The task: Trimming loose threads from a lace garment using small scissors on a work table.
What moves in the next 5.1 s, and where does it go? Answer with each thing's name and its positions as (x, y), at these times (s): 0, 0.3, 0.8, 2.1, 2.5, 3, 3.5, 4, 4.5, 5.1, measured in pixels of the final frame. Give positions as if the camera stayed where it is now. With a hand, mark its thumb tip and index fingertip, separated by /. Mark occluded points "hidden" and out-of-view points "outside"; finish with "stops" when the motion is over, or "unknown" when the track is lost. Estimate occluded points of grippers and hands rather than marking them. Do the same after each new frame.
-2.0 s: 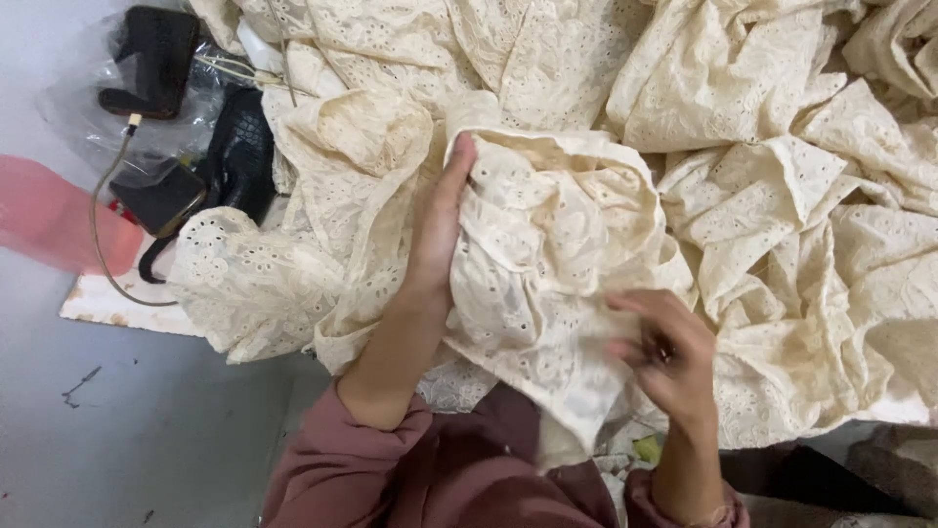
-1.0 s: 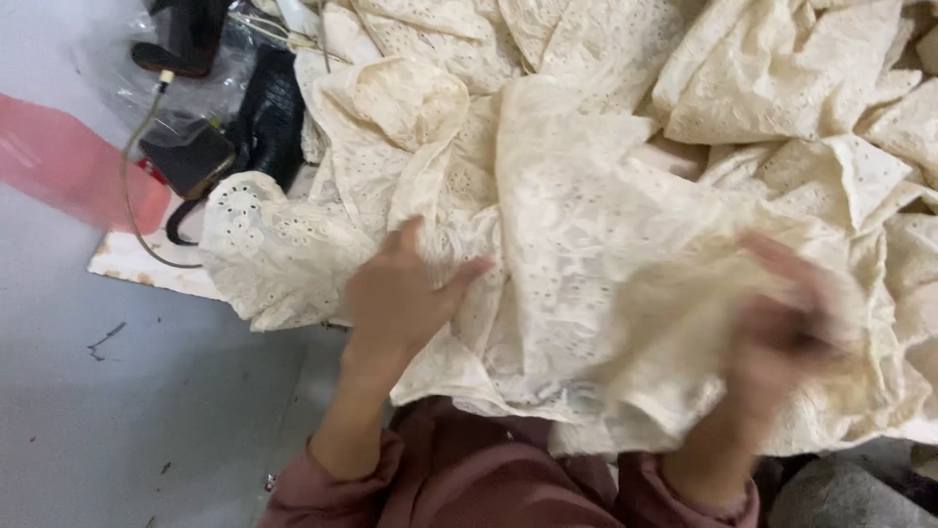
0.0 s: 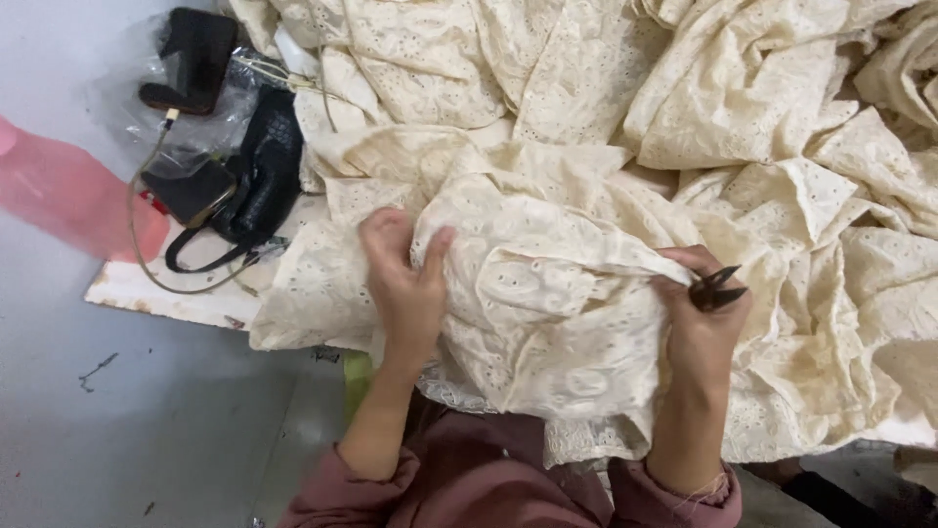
small dark thread scissors: (714, 289) (710, 319) (744, 313) (638, 346) (716, 303) (741, 352) (717, 310) (728, 271) (731, 249) (734, 231)
cream lace garment: (520, 286) (519, 294) (515, 298) (516, 294) (523, 301) (524, 295) (521, 289) (535, 325) (565, 253) (575, 294)
left hand: (454, 227)/(398, 211) (537, 260)/(542, 261) (565, 279)/(568, 294) (588, 280)/(588, 291) (562, 278)/(579, 267) (533, 206)/(528, 201) (485, 173)/(514, 164) (537, 398)/(545, 342) (465, 262)/(478, 248) (536, 172)/(511, 130)
right hand: (643, 274)/(660, 254) (676, 289)/(670, 276) (686, 291)/(686, 260) (605, 327)/(628, 301) (677, 283)/(665, 278) (700, 298)/(687, 282) (652, 285)/(695, 240) (693, 290)/(643, 279) (766, 90)/(757, 74) (691, 226)/(714, 169)

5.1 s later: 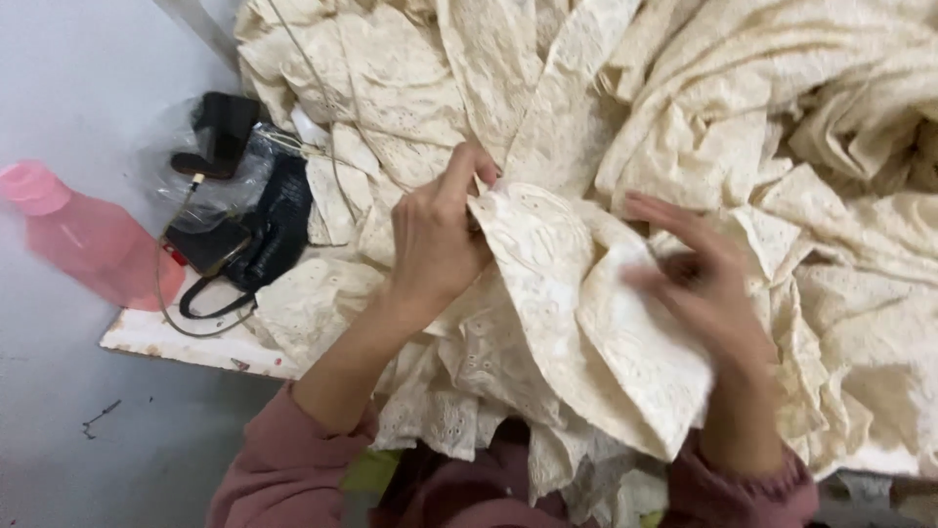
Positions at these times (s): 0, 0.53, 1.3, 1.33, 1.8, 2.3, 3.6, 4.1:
small dark thread scissors: (683, 270) (700, 247) (627, 349) (673, 355) (808, 354) (616, 330) (708, 373) (688, 382)
cream lace garment: (550, 323) (528, 310) (545, 198) (542, 197) (565, 261) (553, 254) (528, 283) (537, 267)
left hand: (514, 222)/(492, 189) (497, 208)/(506, 184) (357, 6)/(356, 30) outside/(311, 22) (486, 289)/(471, 280) (537, 319)/(544, 317) (294, 230)/(298, 263) (590, 371)/(593, 349)
right hand: (649, 267)/(661, 220) (639, 227)/(678, 203) (625, 341)/(646, 314) (651, 350)/(676, 319) (747, 333)/(771, 294) (568, 343)/(570, 333) (668, 366)/(665, 364) (645, 375)/(636, 371)

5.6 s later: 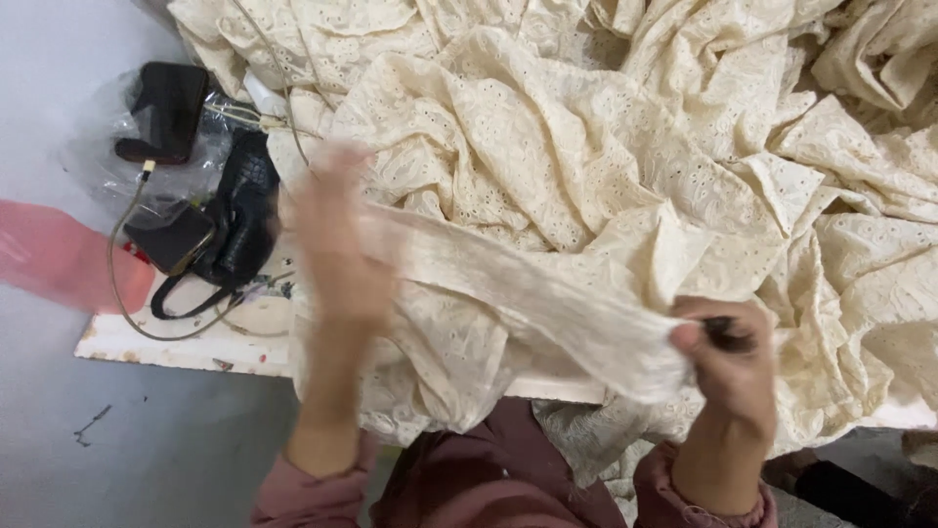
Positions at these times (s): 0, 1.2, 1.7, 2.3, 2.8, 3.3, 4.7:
small dark thread scissors: (727, 334) (674, 366) (690, 374) (627, 314) (765, 315) (705, 343) (666, 335)
cream lace garment: (513, 249) (501, 249) (503, 238) (480, 247) (499, 249) (483, 238) (446, 279)
left hand: (385, 264)/(365, 179) (595, 365)/(588, 340) (504, 365)/(507, 368) (320, 318)/(311, 314) (223, 432)/(236, 373) (540, 302)/(547, 299) (537, 303)/(560, 311)
right hand: (675, 338)/(669, 334) (627, 354)/(631, 346) (640, 339)/(720, 326) (591, 303)/(598, 298) (781, 269)/(763, 267) (671, 330)/(675, 312) (616, 351)/(613, 339)

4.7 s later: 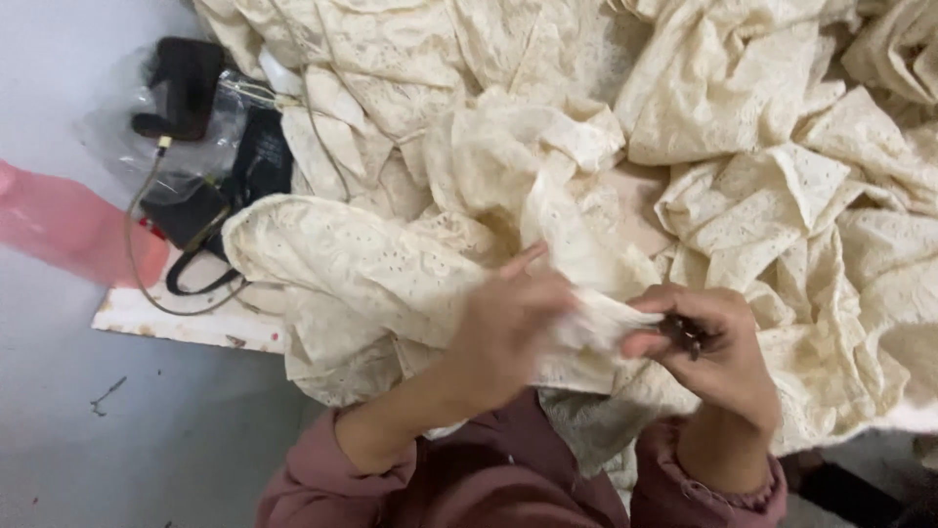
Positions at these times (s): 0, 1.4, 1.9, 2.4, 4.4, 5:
small dark thread scissors: (683, 334) hidden (666, 344) hidden (704, 312) (768, 373)
cream lace garment: (462, 271) (518, 285) (508, 295) (508, 293) (493, 295) (512, 283)
left hand: (555, 298)/(577, 306) (467, 252)/(487, 251) (521, 258)/(525, 260) (510, 243)/(508, 262) (295, 343)/(340, 369) (395, 268)/(397, 274)

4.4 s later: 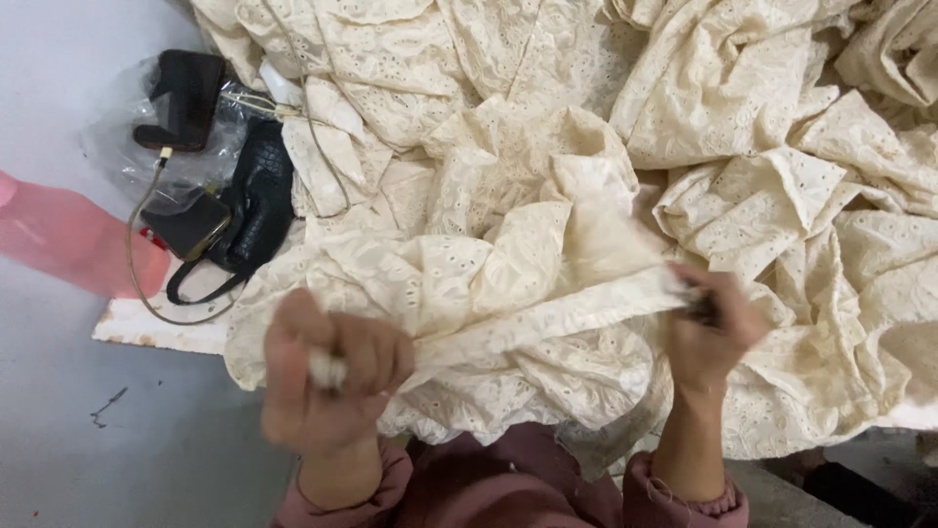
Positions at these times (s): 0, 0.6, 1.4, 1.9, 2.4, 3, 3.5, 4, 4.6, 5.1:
small dark thread scissors: (701, 307) (766, 366) (645, 347) (655, 320) (696, 314) (672, 293) (812, 316) (677, 310) (720, 331) (690, 354)
cream lace garment: (491, 293) (510, 281) (494, 271) (464, 286) (489, 305) (478, 315) (495, 343) (497, 350) (505, 350) (506, 378)
left hand: (293, 345)/(339, 370) (393, 268)/(394, 274) (555, 362)/(557, 334) (259, 310)/(260, 293) (283, 274)/(261, 287) (480, 459)/(474, 435) (406, 259)/(420, 216) (491, 268)/(510, 259) (230, 263)/(311, 276) (588, 311)/(582, 290)
right hand: (690, 279)/(679, 269) (708, 377)/(703, 368) (590, 354)/(591, 331) (596, 333)/(600, 321) (689, 269)/(689, 286) (671, 262)/(673, 261) (760, 317)/(765, 350) (614, 334)/(624, 333) (717, 291)/(705, 296) (658, 312)/(659, 311)

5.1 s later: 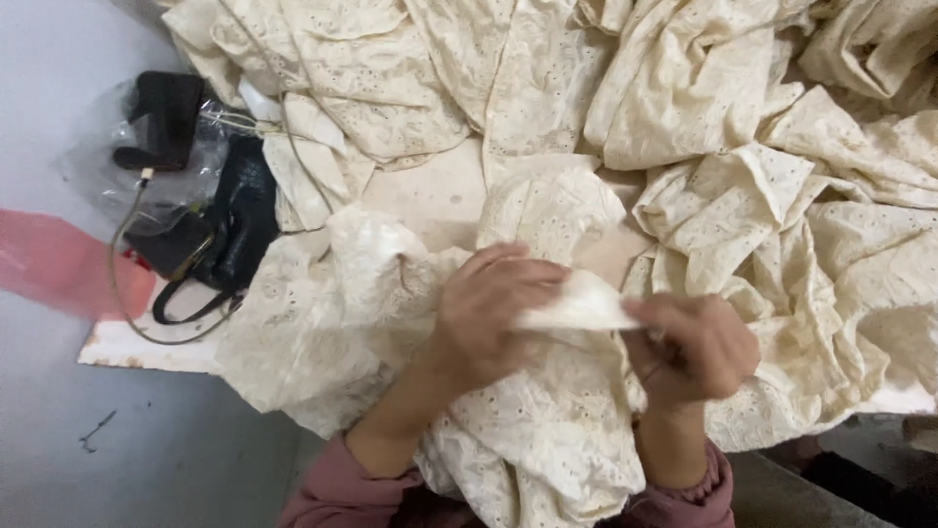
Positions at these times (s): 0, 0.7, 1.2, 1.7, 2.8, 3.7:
small dark thread scissors: (668, 349) (676, 302) (736, 306) (670, 322) (688, 279) (794, 89)
cream lace garment: (491, 381) (493, 369) (491, 361) hidden hidden hidden
cream lace garment: (686, 85) (686, 85) (686, 85) (686, 85) (791, 2) (649, 142)
left hand: (567, 311)/(560, 291) (520, 296)/(499, 336) (500, 388)/(483, 334) unknown
right hand: (636, 310)/(638, 309) (640, 282)/(634, 300) (688, 270)/(700, 257) (654, 308)/(637, 292) (651, 248)/(647, 216) (741, 95)/(766, 93)

